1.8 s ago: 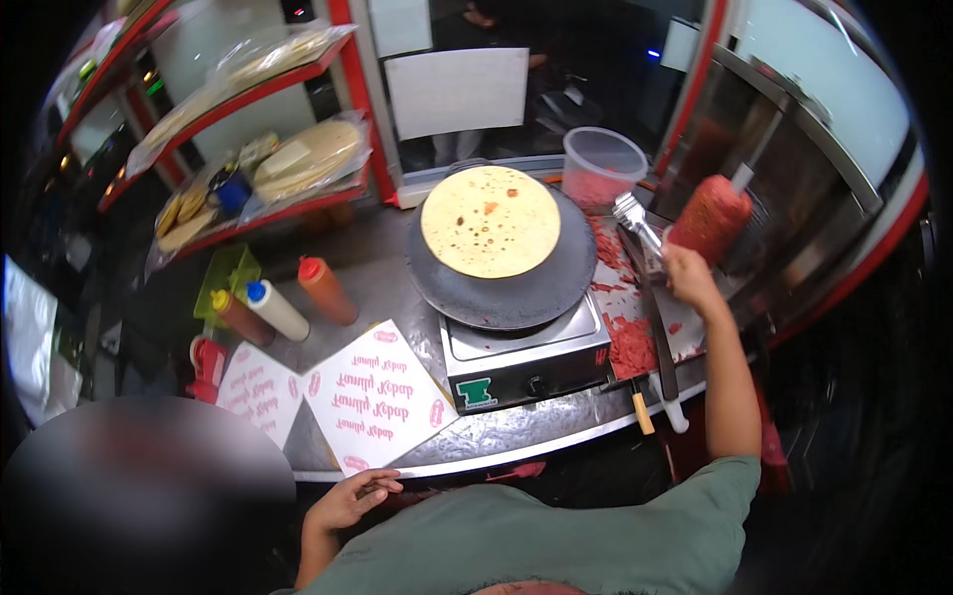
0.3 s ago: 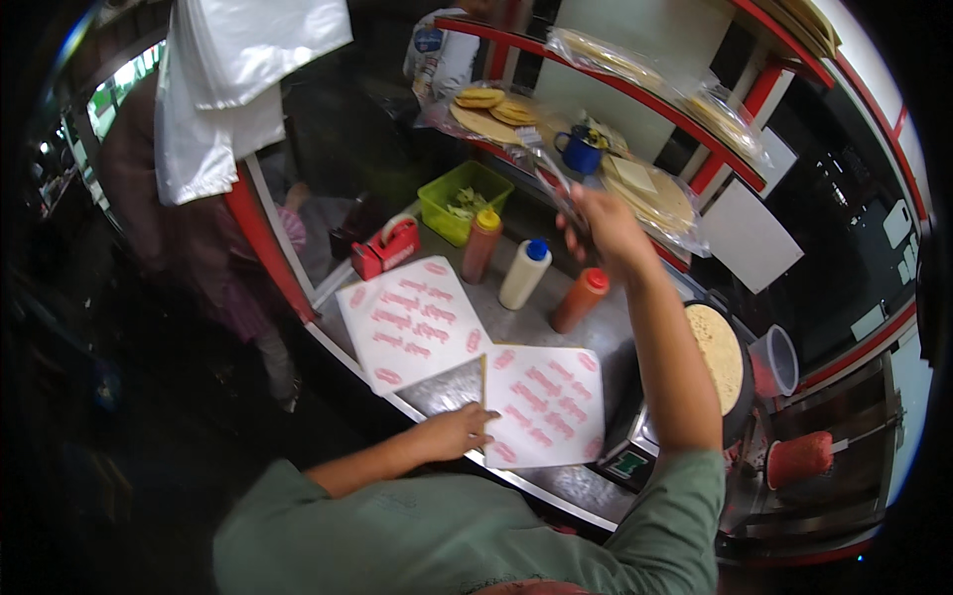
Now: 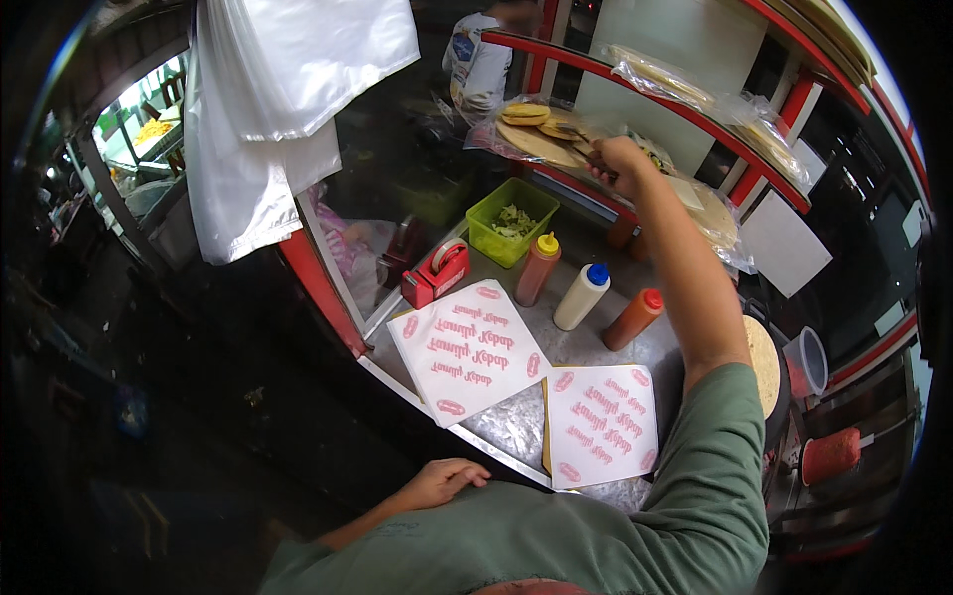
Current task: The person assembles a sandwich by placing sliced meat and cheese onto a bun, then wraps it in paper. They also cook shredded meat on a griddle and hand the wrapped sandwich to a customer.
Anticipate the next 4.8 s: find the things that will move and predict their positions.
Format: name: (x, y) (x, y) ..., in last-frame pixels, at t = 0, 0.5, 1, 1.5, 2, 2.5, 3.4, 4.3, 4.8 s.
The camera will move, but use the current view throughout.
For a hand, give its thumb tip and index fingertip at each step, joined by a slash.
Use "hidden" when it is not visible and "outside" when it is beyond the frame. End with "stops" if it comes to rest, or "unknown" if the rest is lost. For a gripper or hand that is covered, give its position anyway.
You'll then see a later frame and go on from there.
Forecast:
metal tongs: (584, 144) (575, 196) (593, 188) (594, 472) (615, 268) (524, 143) (683, 466) (804, 424) (770, 477)
toasted bottom bun half: (560, 128) (582, 231) (595, 342) (598, 436) stops
toasted top bun half: (524, 113) (524, 113) (524, 113) (524, 113) (524, 113) (508, 124) (633, 405) stops
left hand: (478, 476)/(484, 474) (529, 377)/(531, 362) (532, 350)/(534, 343) (532, 470)/(545, 453) (534, 469)/(548, 449) (417, 383)/(423, 372) (571, 133)/(568, 128) (465, 440)/(469, 433) (635, 467)/(628, 454)
right hand: (589, 148)/(585, 159) (575, 173)/(576, 198) (598, 187)/(595, 219) (607, 503)/(606, 496) (638, 306)/(629, 292) (538, 162)/(535, 169) (688, 493)/(698, 485) (799, 444)/(801, 437) (744, 486)/(771, 470)

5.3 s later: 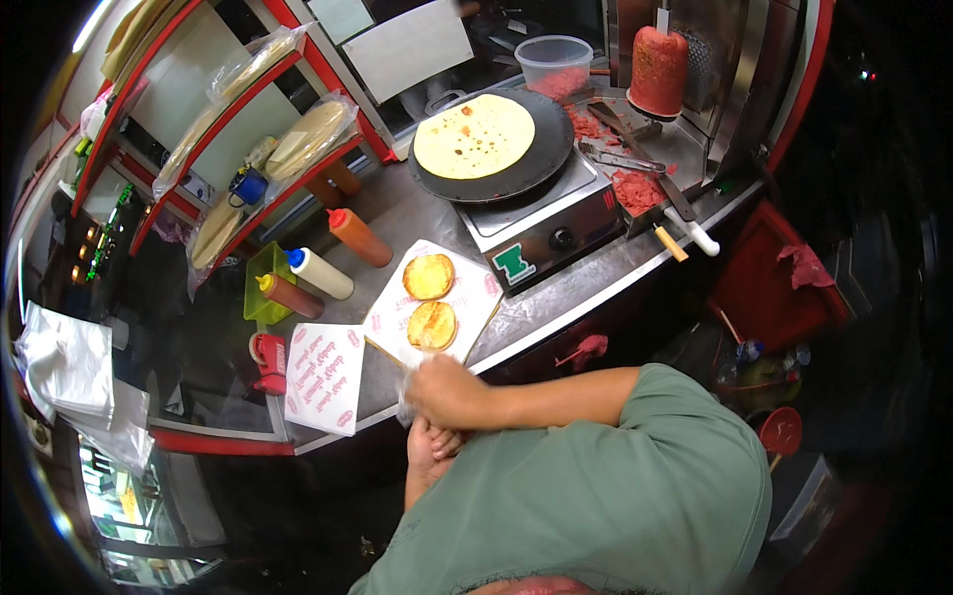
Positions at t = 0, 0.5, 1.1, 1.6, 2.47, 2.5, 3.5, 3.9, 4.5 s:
metal tongs: (621, 159) (621, 159) (621, 159) (599, 153) (608, 86) (601, 82) (577, 139) (593, 135) (589, 113)
portion of shredded red meat: hidden hidden hidden (579, 122) (587, 74) (578, 72) (434, 324) (417, 320) (429, 332)
left hand: (421, 401)/(429, 433) (328, 409)/(350, 365) (336, 303)/(356, 249) (563, 353)/(570, 343) (359, 408)/(371, 397) (351, 403)/(361, 392) (443, 341)/(435, 330) (435, 337)/(429, 329) (404, 382)/(396, 379)
right hand: (425, 404)/(425, 400) (384, 427)/(373, 417) (475, 387)/(467, 381) (620, 172)/(621, 162) (613, 100)/(608, 91) (619, 95)/(613, 84) (595, 174)/(592, 148) (606, 152)/(605, 149) (587, 125)/(587, 124)

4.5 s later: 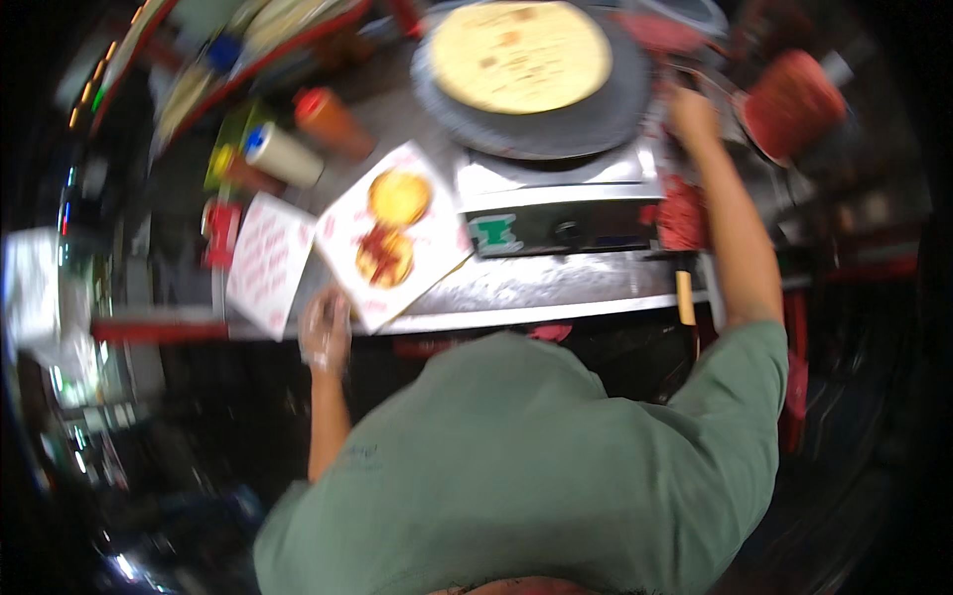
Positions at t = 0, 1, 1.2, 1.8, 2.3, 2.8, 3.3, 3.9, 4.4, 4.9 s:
metal tongs: (677, 82) (412, 264) (425, 270) (424, 259) (419, 276) (423, 253) (427, 253) (427, 286) (419, 266) (396, 277)
portion of shredded red meat: (384, 250) (396, 262) (387, 257) (387, 257) (387, 255) (404, 255) (405, 255) (396, 255) (383, 253) (384, 255)
left hand: (341, 300)/(334, 292) (380, 288)/(381, 267) (353, 246)/(358, 234) (361, 226)/(356, 222) (365, 256)/(366, 247) (370, 250)/(376, 238) (369, 255)/(375, 242) (372, 261)/(375, 245) (346, 242)/(348, 239) (335, 259)/(330, 254)
right hand: (668, 93)/(669, 91) (437, 298)/(440, 264) (457, 303)/(455, 263) (471, 284)/(459, 247) (466, 303)/(453, 264) (457, 289)/(461, 250) (453, 292)/(460, 257) (465, 325)/(470, 291) (454, 307)/(461, 273) (426, 308)/(426, 278)

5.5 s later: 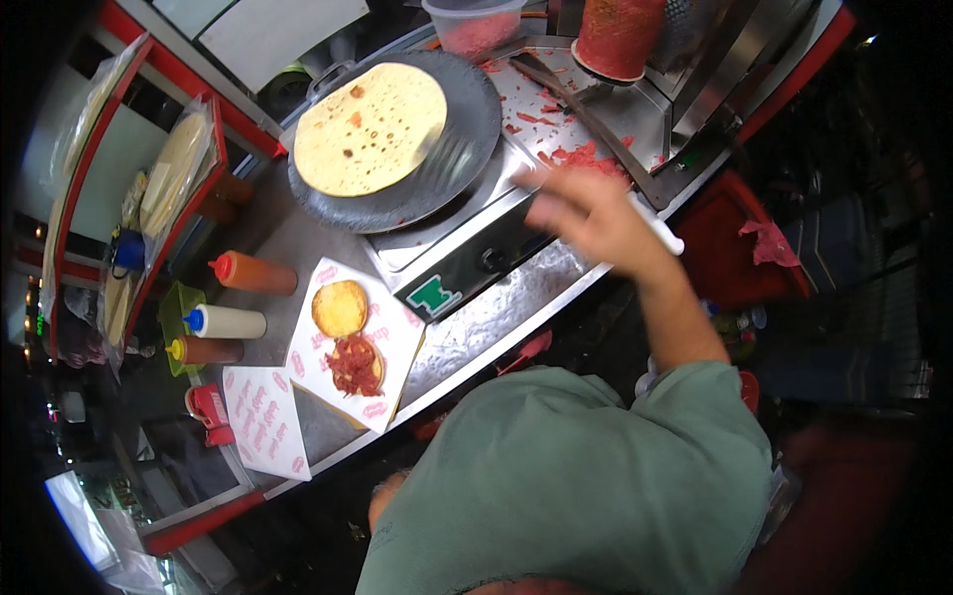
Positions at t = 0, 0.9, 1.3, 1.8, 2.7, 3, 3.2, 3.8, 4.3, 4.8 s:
metal tongs: (434, 267) (569, 106) (505, 85) (539, 84) (327, 374) (509, 151) (584, 115) (532, 85) (436, 114) (329, 401)
left hand: (420, 485)/(416, 479) (431, 444)/(430, 446) (432, 442)/(433, 446) (357, 493)/(362, 481) (380, 370)/(338, 338) (350, 359)/(333, 344) (341, 362)/(330, 353) (316, 397)/(301, 380) (328, 407)/(308, 397) (398, 386)/(340, 343)
right hand: (538, 217)/(526, 181) (542, 126)/(552, 133) (491, 100)/(501, 99) (549, 92)/(550, 79) (440, 359)/(433, 336) (557, 177)/(561, 158) (572, 132)/(582, 135) (517, 106)/(528, 106) (528, 94)/(529, 79) (424, 395)/(417, 363)

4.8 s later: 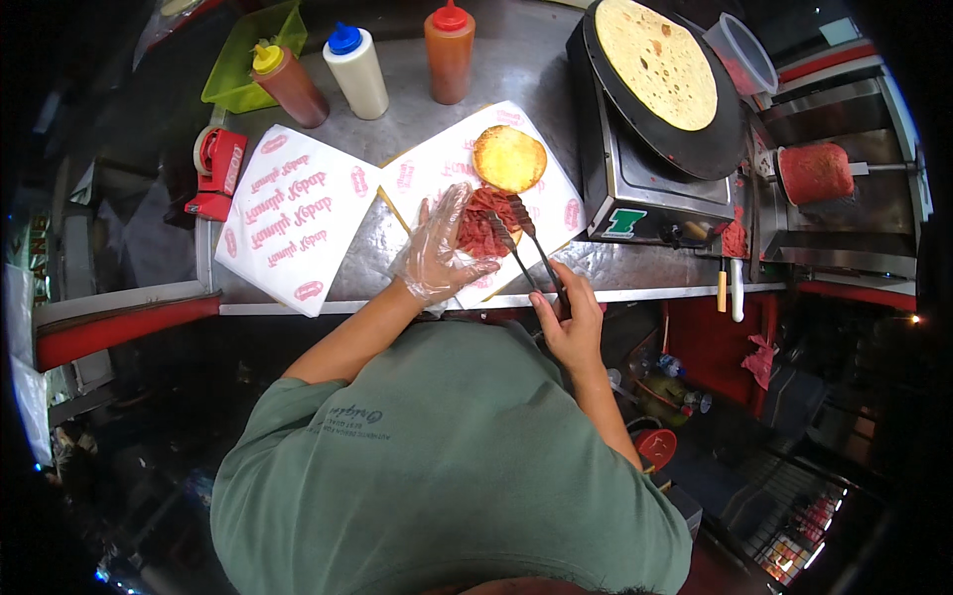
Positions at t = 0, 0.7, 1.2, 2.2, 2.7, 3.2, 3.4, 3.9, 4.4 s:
metal tongs: (527, 253) (728, 30) (701, 56) (743, 208) stops
large tortilla: (655, 62) (682, 30) (650, 71) stops
cheese slice: hidden outside outside hidden hidden (472, 208) (433, 199) (398, 235) (374, 201)
clear plastic cheese wrapper: hidden outside outside hidden hidden (472, 208) (433, 199) (398, 235) (374, 201)
left hand: (494, 269)/(462, 189) (459, 255)/(421, 208) (471, 269)/(453, 229) outside outside (424, 192)/(459, 185) (386, 193)/(423, 185) (379, 225)/(400, 214) (339, 211)/(373, 196)
right hand: (535, 295)/(550, 262) (746, 61)/(734, 59) (711, 73)/(712, 89) (747, 208)/(749, 194) (564, 338)/(558, 329) (471, 262)/(494, 243) (483, 187)/(493, 193) (407, 229)/(439, 205) (498, 158)/(494, 169)

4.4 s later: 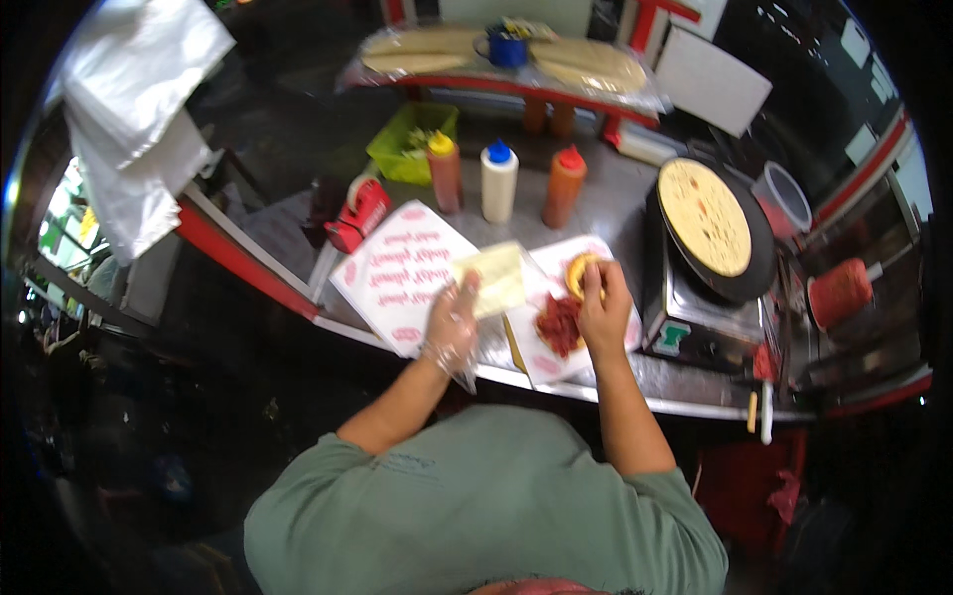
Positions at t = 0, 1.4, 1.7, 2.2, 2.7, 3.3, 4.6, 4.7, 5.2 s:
cheese slice: (490, 280) (502, 283) (508, 286) (491, 299) (498, 292) (494, 288) (495, 289) (501, 286) (505, 288)
clear plastic cheese wrapper: (490, 280) (502, 283) (511, 285) (502, 299) (505, 299) (551, 273) (530, 280) (539, 244) (549, 242)
left hand: (468, 273)/(491, 275) (490, 274)/(505, 277) (500, 283)/(513, 278) (499, 285)/(499, 277) (494, 289)/(486, 276) (491, 285)/(494, 277) (492, 279)/(496, 268) (485, 276)/(493, 265) (488, 284)/(509, 274)
right hand: (589, 266)/(584, 275) (574, 268)/(570, 270) (534, 296)/(544, 281) (541, 297)/(541, 284) (528, 286)/(514, 300) (627, 252)/(615, 244) (557, 282)/(532, 264) (569, 271)/(543, 255) (575, 271)/(555, 253)

